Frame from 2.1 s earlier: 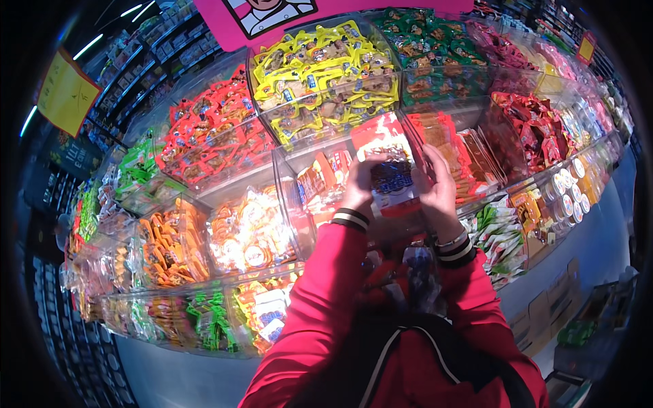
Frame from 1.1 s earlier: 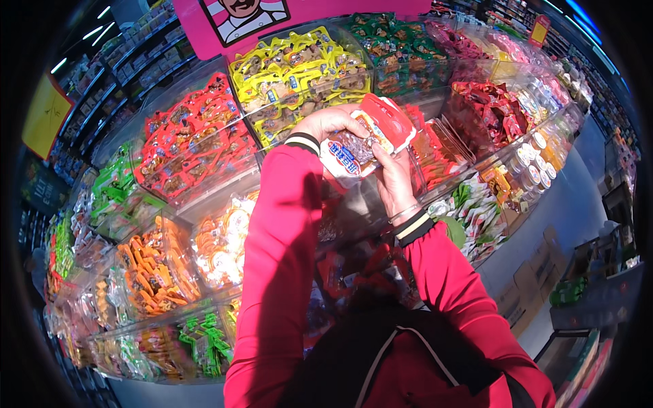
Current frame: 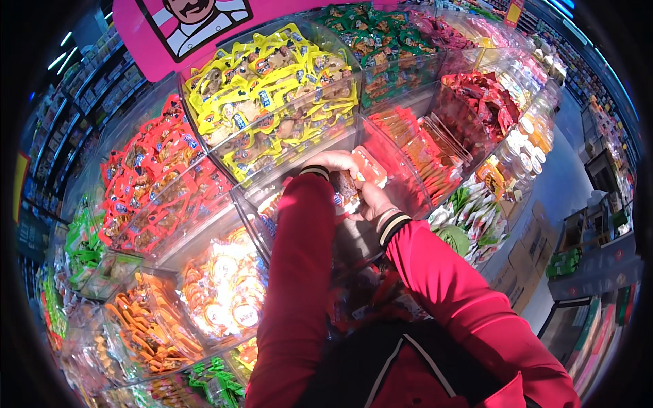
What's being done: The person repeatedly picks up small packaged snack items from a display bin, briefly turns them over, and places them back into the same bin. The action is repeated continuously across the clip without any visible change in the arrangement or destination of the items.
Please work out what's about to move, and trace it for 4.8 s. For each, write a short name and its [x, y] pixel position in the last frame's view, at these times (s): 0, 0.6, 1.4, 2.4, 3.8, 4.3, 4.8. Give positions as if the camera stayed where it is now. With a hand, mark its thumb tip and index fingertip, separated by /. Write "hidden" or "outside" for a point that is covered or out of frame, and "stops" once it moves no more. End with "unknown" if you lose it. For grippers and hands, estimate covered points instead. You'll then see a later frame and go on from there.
stack of red and white snack packets: [354, 181] [352, 183] [340, 180] stops
left hand: [355, 176]/[355, 174] [358, 164]/[353, 151] [313, 217]/[313, 185] [305, 214]/[316, 188] [313, 194]/[304, 189] [312, 218]/[305, 191] [319, 214]/[301, 193]
right hand: [353, 181]/[346, 185] [354, 182]/[344, 182] [339, 185]/[335, 193] [327, 189]/[329, 203] [329, 211]/[326, 210] [334, 219]/[335, 211] [338, 204]/[334, 204]

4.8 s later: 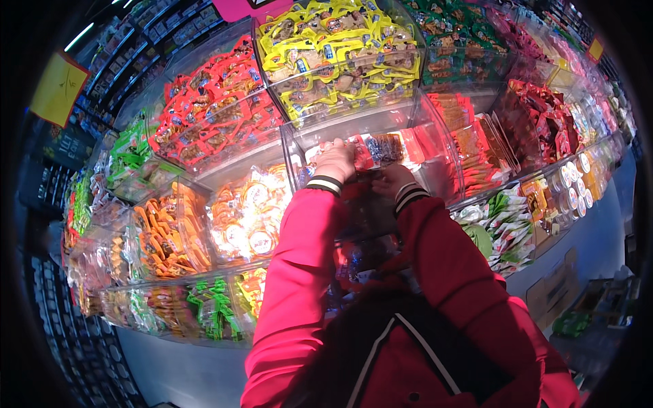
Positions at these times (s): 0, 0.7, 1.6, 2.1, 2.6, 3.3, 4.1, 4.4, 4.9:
stack of red and white snack packets: [390, 149] [390, 149] [389, 148] [387, 148] [439, 153] [439, 153] [439, 153] hidden hidden
red and white snack packet: hidden hidden hidden [347, 211] [353, 203] [350, 193] [385, 171] [374, 152] [385, 146]
left hand: [360, 172]/[349, 149] [359, 174]/[349, 151] [374, 178]/[360, 152] [332, 172]/[341, 142] [354, 210]/[355, 207] [357, 193]/[351, 191] [346, 174]/[336, 154] [362, 152]/[359, 140] [368, 135]/[370, 144]
right hand: [382, 169]/[378, 168] [375, 166]/[371, 162] [388, 163]/[387, 148] [385, 168]/[376, 142] [401, 189]/[397, 166] [406, 188]/[407, 182] [405, 174]/[397, 157] [451, 132]/[449, 119] [442, 171]/[441, 160]

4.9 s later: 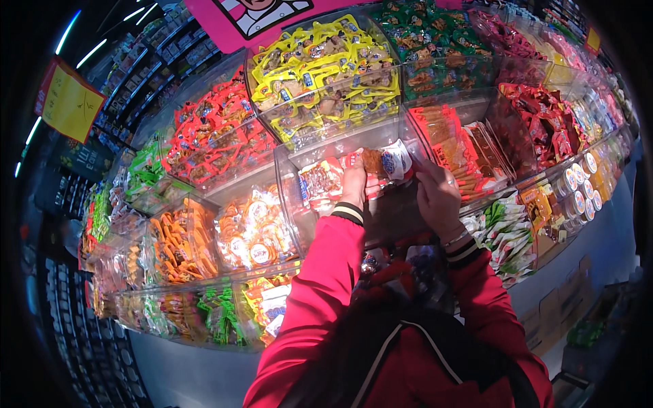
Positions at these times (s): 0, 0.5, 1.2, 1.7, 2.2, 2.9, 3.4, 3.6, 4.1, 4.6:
bunch of red and white snack packets: hidden hidden hidden hidden [388, 289] [389, 289] [386, 296] [362, 301] [365, 290] [374, 288]
left hand: [359, 154]/[364, 161] [351, 164]/[356, 170] [368, 177]/[366, 163] [329, 189]/[330, 177] [319, 200]/[328, 180] [369, 310]/[363, 288] [364, 308]/[365, 305] [347, 292]/[352, 284] [335, 279]/[342, 268] [352, 275]/[359, 263]
right hand: [425, 185]/[423, 174] [400, 189]/[400, 186] [399, 180]/[401, 177] [390, 177]/[390, 171] [401, 190]/[394, 175] [409, 293]/[417, 271] [405, 297]/[413, 273] [398, 303]/[391, 286] [397, 283]/[385, 275] [391, 283]/[381, 271]

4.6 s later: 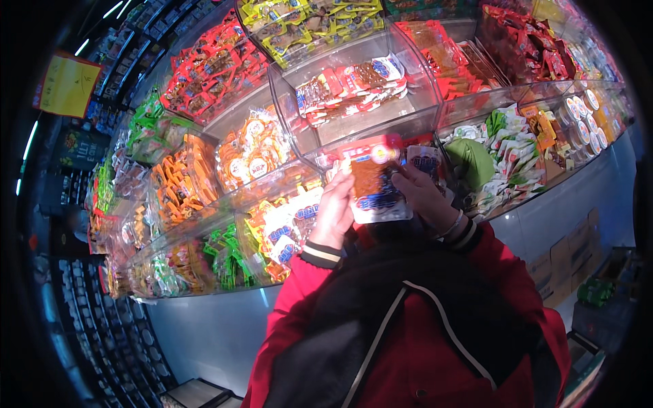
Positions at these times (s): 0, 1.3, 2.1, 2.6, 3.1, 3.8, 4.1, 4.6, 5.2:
bunch of red and white snack packets: [375, 184] [390, 182] [393, 183] [440, 166] [425, 156] [381, 192] [382, 203] [372, 202] [361, 62]
red and white snack packet: hidden hidden hidden [360, 180] [347, 172] hidden hidden hidden hidden
left hand: [353, 176]/[359, 164] [344, 172]/[352, 162] [368, 160]/[368, 152] [383, 207]/[373, 196] [339, 173]/[342, 166] [358, 175]/[351, 154] [362, 182]/[356, 168] [354, 186]/[342, 176] [285, 134]/[278, 127]
right hand: [393, 178]/[382, 168] [427, 171]/[416, 153] [409, 170]/[396, 160] [452, 160]/[443, 146] [433, 152]/[424, 137] [392, 196]/[377, 173] [385, 199]/[382, 171] [391, 212]/[380, 180] [381, 66]/[365, 42]

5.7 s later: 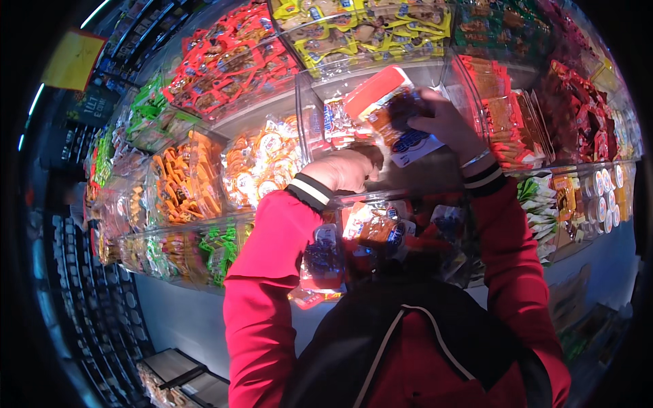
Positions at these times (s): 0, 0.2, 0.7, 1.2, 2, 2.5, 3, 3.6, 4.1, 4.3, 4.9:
bunch of red and white snack packets: [395, 116] [389, 113] [389, 125] [373, 170] stops
small bunch of red and white snack packets: hidden hidden hidden [376, 230] [376, 230] [376, 230] [381, 230] [368, 240] [395, 238] [395, 241] [366, 229]
left hand: [357, 187]/[370, 178] [359, 187]/[368, 183] [352, 156]/[354, 149] [311, 227]/[315, 219] [328, 257]/[333, 252] [377, 253]/[390, 220] [371, 242]/[384, 223] [360, 233]/[367, 224] [367, 230]/[374, 223] [370, 228]/[380, 220] [343, 206]/[356, 199]
right hand: [409, 122]/[402, 98] [404, 119]/[400, 95] [403, 129]/[398, 102] [377, 170]/[360, 160] [384, 158]/[374, 147] [427, 246]/[427, 212] [437, 244]/[454, 218] [446, 220]/[442, 212] [427, 197]/[417, 194] [419, 197]/[418, 193] [389, 244]/[393, 226]

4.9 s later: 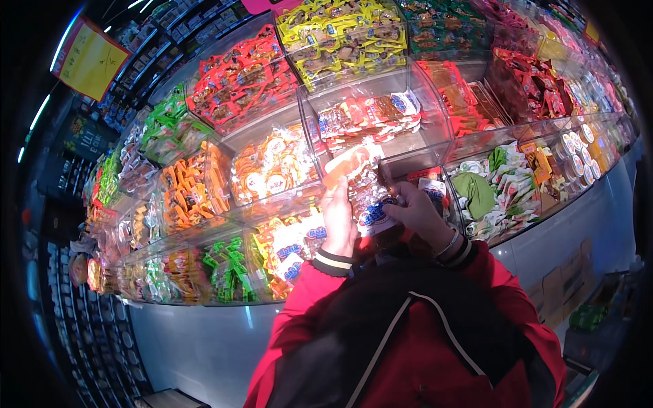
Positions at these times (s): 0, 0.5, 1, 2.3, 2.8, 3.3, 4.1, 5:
small bunch of red and white snack packets: [363, 191] [360, 202] [372, 215] [411, 112] [407, 163] [408, 163] [408, 150] [408, 150]
left hand: [343, 176]/[353, 171] [357, 197]/[353, 182] [369, 213]/[360, 195] [394, 113]/[397, 104] [399, 160]/[408, 153] [390, 166]/[401, 152] [385, 154]/[385, 144] [363, 199]/[367, 196]
right hand: [385, 207]/[386, 193] [383, 217]/[380, 207] [376, 218]/[376, 203] [412, 232]/[406, 226] [405, 229]/[400, 225] [402, 229]/[398, 224] [440, 209]/[438, 205] [439, 232]/[437, 224]

